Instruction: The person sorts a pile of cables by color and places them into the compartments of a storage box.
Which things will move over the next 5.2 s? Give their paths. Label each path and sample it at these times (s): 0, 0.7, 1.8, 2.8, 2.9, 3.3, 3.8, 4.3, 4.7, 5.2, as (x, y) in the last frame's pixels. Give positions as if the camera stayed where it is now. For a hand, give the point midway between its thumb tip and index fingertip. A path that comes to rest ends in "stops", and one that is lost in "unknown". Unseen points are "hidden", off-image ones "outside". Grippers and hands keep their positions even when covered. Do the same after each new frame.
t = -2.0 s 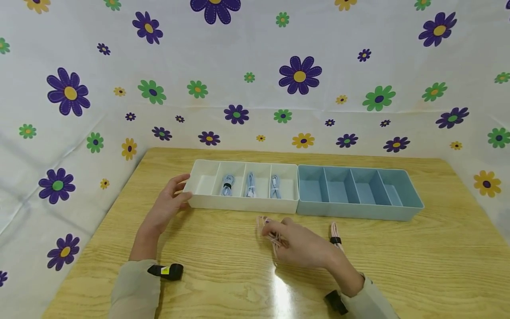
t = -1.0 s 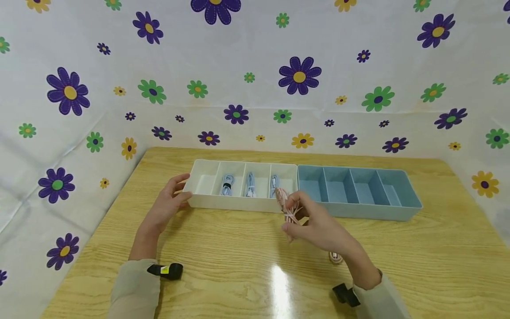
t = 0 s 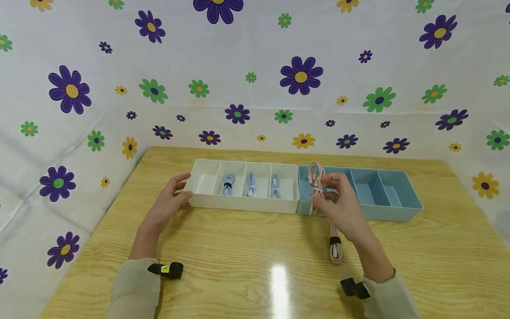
pink coiled cable with white tie: (316, 188) (322, 189) (335, 184) (322, 176) (321, 176) (319, 173) (314, 179) (310, 180) stops
right hand: (305, 188) (310, 182) (324, 176) (313, 172) (312, 171) (311, 169) (307, 173) (303, 173) (300, 174) (299, 176)

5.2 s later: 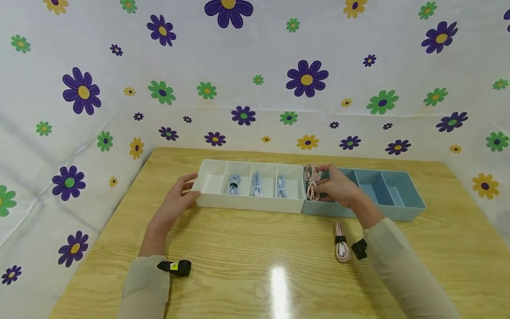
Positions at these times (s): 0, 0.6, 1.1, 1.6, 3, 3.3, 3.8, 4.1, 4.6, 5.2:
right hand: (303, 176) (302, 170) (303, 168) (303, 168) (306, 164) (312, 165) (325, 167) (331, 172) (339, 178) (341, 193)

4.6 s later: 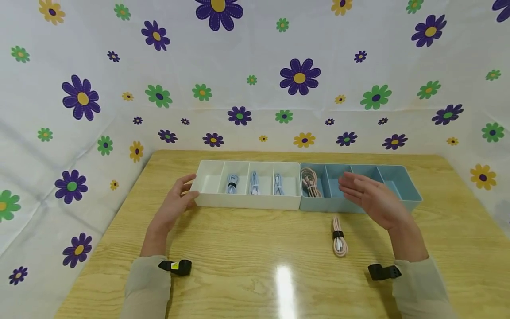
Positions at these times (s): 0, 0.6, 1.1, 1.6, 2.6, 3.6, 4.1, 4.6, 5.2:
right hand: (334, 174) (336, 189) (338, 205) (336, 202) (342, 205) (337, 215) (324, 223) (318, 227) (325, 233)

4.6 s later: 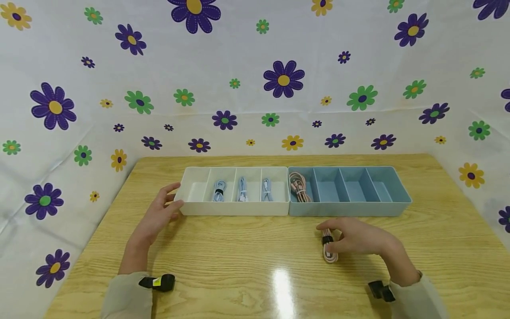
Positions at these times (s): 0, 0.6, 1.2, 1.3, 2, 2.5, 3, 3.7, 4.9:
pink coiled cable with black strap: (328, 242) (333, 242) (333, 242) (331, 244) (331, 243) (331, 243) (332, 240) (335, 205) (345, 192)
right hand: (307, 233) (314, 239) (312, 235) (311, 235) (304, 233) (307, 239) (307, 233) (320, 191) (331, 184)

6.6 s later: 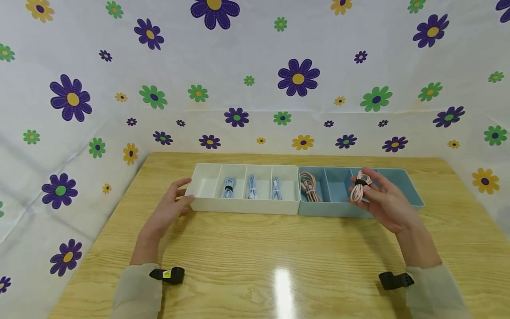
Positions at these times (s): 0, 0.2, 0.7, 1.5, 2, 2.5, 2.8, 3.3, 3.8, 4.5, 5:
pink coiled cable with black strap: (359, 186) (357, 185) (354, 183) (347, 183) (340, 181) (338, 182) (334, 183) (334, 185) (334, 187) stops
right hand: (347, 176) (343, 173) (338, 173) (331, 172) (326, 171) (323, 165) (321, 165) (317, 169) (319, 171) (315, 177) (324, 168)

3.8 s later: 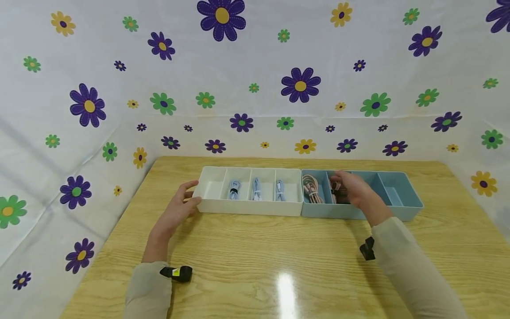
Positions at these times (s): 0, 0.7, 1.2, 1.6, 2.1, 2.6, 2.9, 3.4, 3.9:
right hand: (321, 173) (317, 179) (326, 170) (333, 170) (339, 176) (339, 182) (337, 182) (332, 183) (328, 184)

